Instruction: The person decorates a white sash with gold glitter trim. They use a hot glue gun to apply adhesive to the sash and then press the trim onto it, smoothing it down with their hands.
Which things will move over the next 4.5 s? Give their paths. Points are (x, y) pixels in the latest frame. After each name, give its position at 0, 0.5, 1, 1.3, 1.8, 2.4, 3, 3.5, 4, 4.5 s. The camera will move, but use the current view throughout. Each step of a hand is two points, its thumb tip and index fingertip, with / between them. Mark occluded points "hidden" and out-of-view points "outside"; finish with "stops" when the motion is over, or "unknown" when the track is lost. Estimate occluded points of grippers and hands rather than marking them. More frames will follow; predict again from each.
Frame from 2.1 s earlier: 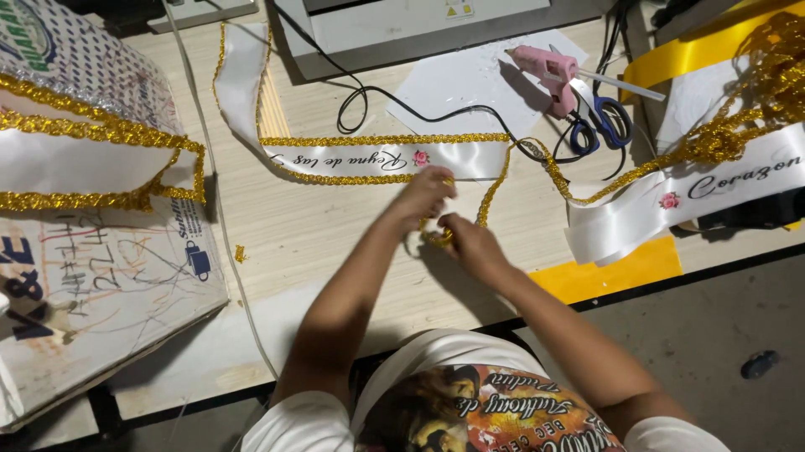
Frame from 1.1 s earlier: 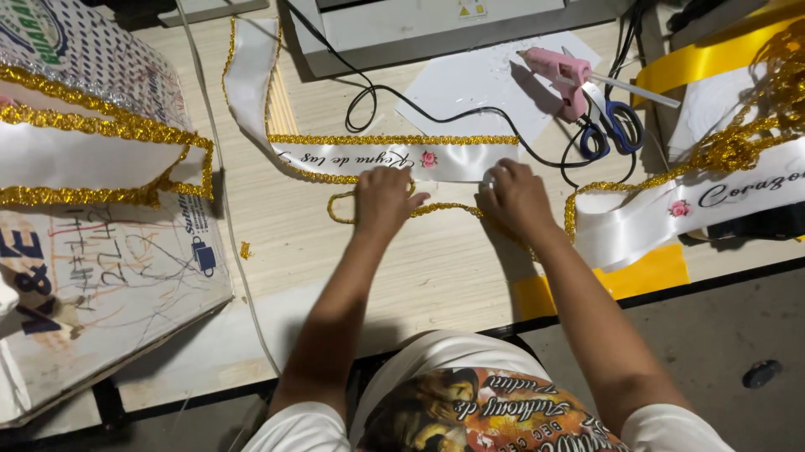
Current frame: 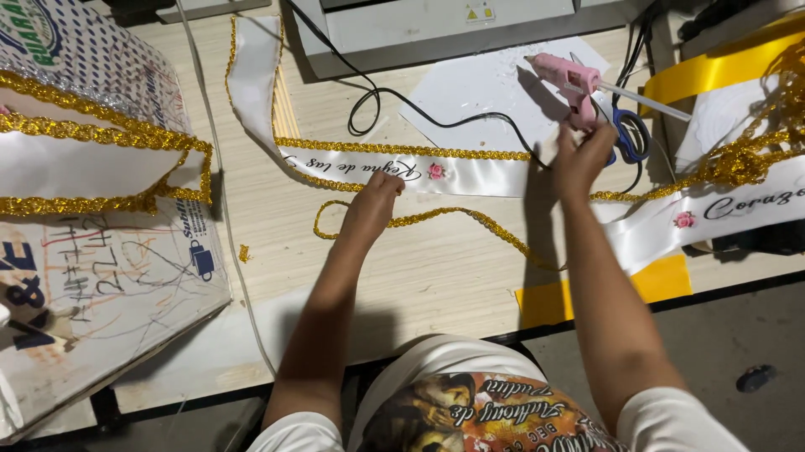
pink hot glue gun: (572, 82) (568, 64) (611, 50) (475, 135) (431, 159) (406, 160) (411, 159) (429, 159) (447, 159) (461, 160)
white "Reyna de las" sash: (345, 167) (344, 168) (337, 165) (329, 163) stops
left hand: (394, 190)/(399, 186) (405, 193)/(394, 195) (391, 182)/(387, 176) (383, 179)/(382, 175) (375, 177)/(374, 172) stops
right hand: (561, 128)/(586, 122) (563, 82)/(581, 76) (609, 93)/(617, 83) (484, 156)/(480, 133) (442, 173)/(442, 170) (420, 174)/(427, 168) (424, 174)/(435, 165) (442, 173)/(452, 170) (457, 173)/(464, 169) (473, 173)/(482, 174)

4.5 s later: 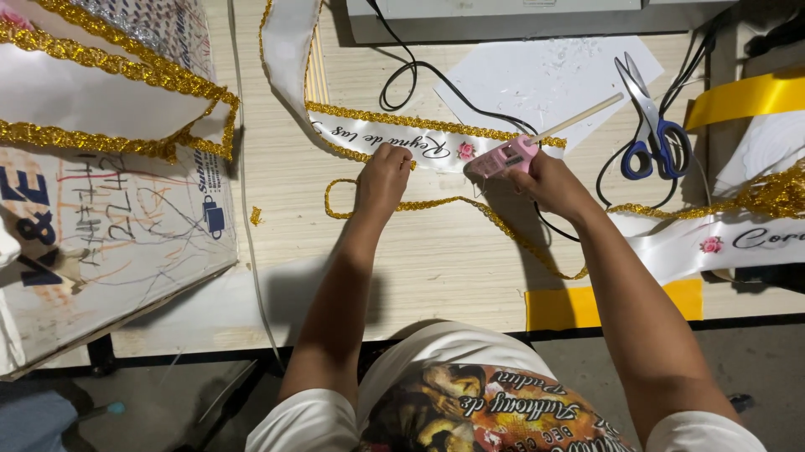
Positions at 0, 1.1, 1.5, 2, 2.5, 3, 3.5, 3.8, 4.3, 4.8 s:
pink hot glue gun: (506, 158) (532, 177) (639, 91) (632, 96) stops
gold glitter trim strand: (457, 198) (457, 198) (457, 198) (453, 200) (418, 200) (441, 180) (478, 186) (477, 198) (478, 197) (490, 181)
left hand: (409, 161)/(407, 157) (411, 165)/(411, 157) (408, 171)/(407, 161) (361, 193)/(344, 172) (407, 217)/(405, 211) (411, 185)/(415, 167) stops
right hand: (510, 172)/(517, 175) (533, 191)/(541, 192) (620, 112)/(628, 107) (592, 178)/(596, 181) (427, 181)/(422, 199) (449, 178)/(449, 186) (494, 187)/(496, 186) (493, 207)/(493, 191) (487, 209)/(488, 204) (500, 181)/(505, 180)

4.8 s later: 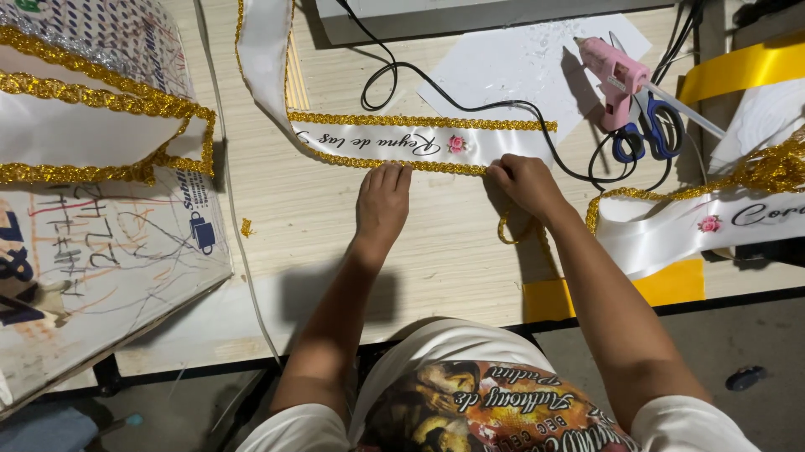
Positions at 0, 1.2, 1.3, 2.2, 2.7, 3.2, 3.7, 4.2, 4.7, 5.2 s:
gold glitter trim strand: (481, 171) (476, 165) (475, 165) (499, 169) (506, 170) (517, 171) (507, 170) (507, 169) (514, 171) (507, 170)
left hand: (401, 182)/(406, 166) (420, 185)/(420, 159) (422, 187)/(420, 160) (422, 185)/(421, 163) (421, 187)/(421, 162) (420, 185)/(422, 163) (419, 184)/(421, 163) (417, 186)/(421, 163) (397, 174)/(397, 159) (397, 174)/(398, 164)
right hand: (490, 170)/(496, 169) (489, 162)/(498, 159) (492, 162)/(501, 155) (438, 192)/(435, 170) (463, 182)/(465, 169) (481, 187)/(479, 167) (452, 186)/(445, 167) (445, 189)/(444, 174) (480, 185)/(472, 169) (447, 191)/(435, 164)

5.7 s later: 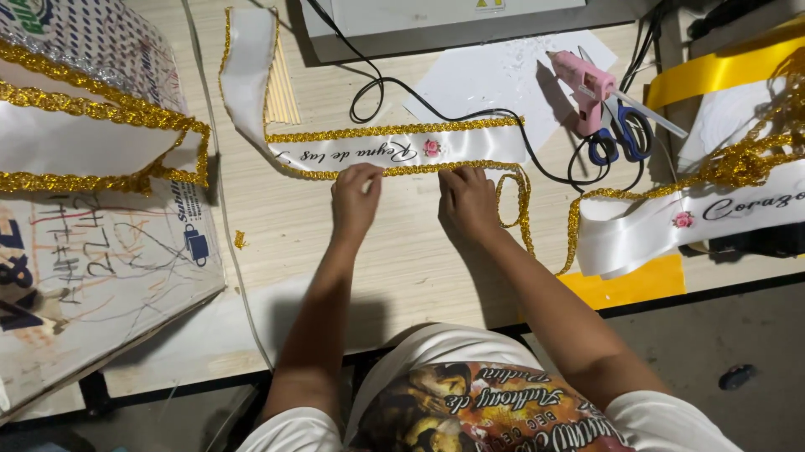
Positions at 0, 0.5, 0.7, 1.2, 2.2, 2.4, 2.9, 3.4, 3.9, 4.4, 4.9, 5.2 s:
pink hot glue gun: (586, 84) (586, 84) (586, 84) (586, 84) (586, 84) (586, 84) (586, 84) (585, 84) (578, 80) (496, 144) (481, 150) (478, 150)
gold glitter trim strand: (493, 166) (493, 164) (494, 164) (475, 170) (488, 177) (490, 173) (486, 244) (461, 218) stops
left hand: (380, 177)/(380, 172) (364, 175)/(363, 175) (415, 189)/(413, 175) (412, 175)/(408, 170) (453, 177)/(450, 174) (441, 167)/(436, 165) (442, 172)/(433, 167) (443, 172)/(429, 171) (438, 173)/(433, 167) (433, 167)/(429, 163) stops
right hand: (447, 188)/(442, 173) (447, 183)/(442, 169) (450, 179)/(443, 168) (491, 164)/(489, 171) (501, 189)/(515, 163) (514, 192)/(516, 177) (411, 227)/(409, 191) (571, 109)/(608, 85) (575, 100)/(585, 95) (501, 161)/(502, 151) (484, 165)/(492, 156) (480, 167)/(488, 157)

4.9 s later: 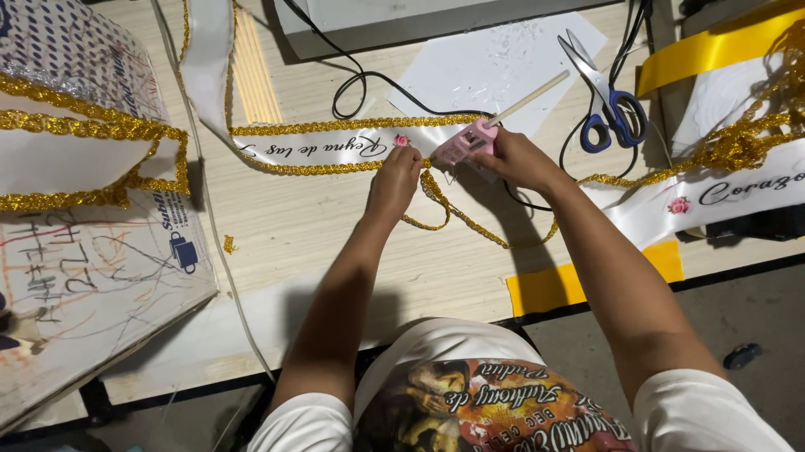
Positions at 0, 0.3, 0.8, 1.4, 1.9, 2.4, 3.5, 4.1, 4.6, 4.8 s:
pink hot glue gun: (467, 143) (464, 143) (475, 142) (507, 138) (529, 139) (538, 142) (570, 75) stops
gold glitter trim strand: (452, 208) (450, 208) (451, 208) (450, 208) (450, 207) (452, 208) (447, 203) (449, 203) (448, 202) (427, 182)
right hand: (472, 157)/(481, 147) (469, 159)/(477, 147) (481, 157)/(490, 147) (511, 152)/(514, 141) (532, 154)/(537, 147) (544, 156)/(551, 143) (569, 141)/(575, 131) (487, 134)/(494, 138) (502, 138)/(509, 135) (439, 176)/(442, 166)

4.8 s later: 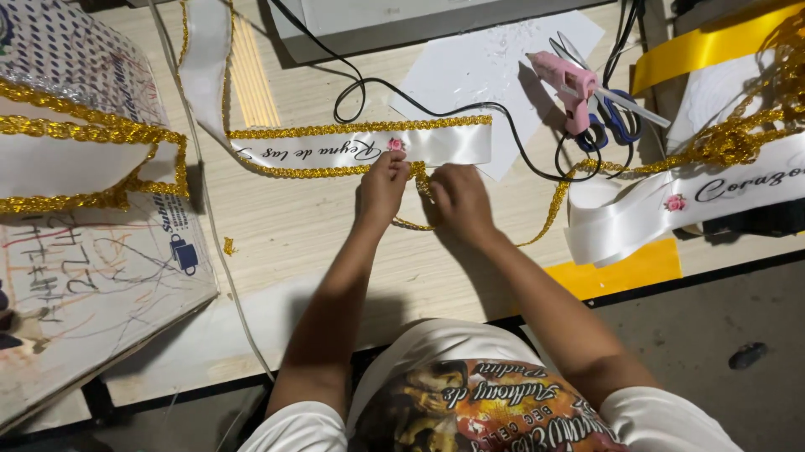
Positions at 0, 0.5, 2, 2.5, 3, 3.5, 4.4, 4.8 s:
gold glitter trim strand: (425, 191) (428, 207) (474, 172) (474, 165) stops
left hand: (408, 165)/(403, 157) (418, 164)/(414, 153) (414, 184)/(421, 166) (414, 185)/(422, 165) (416, 185)/(423, 165) (409, 188)/(420, 166) (413, 185)/(420, 163) (435, 191)/(440, 165)
right hand: (436, 184)/(440, 175) (425, 185)/(429, 191) (490, 169)/(492, 171) (492, 160)/(499, 162) (489, 160)/(500, 163) (490, 171)/(492, 159) (488, 182)/(484, 165) (500, 182)/(490, 164)

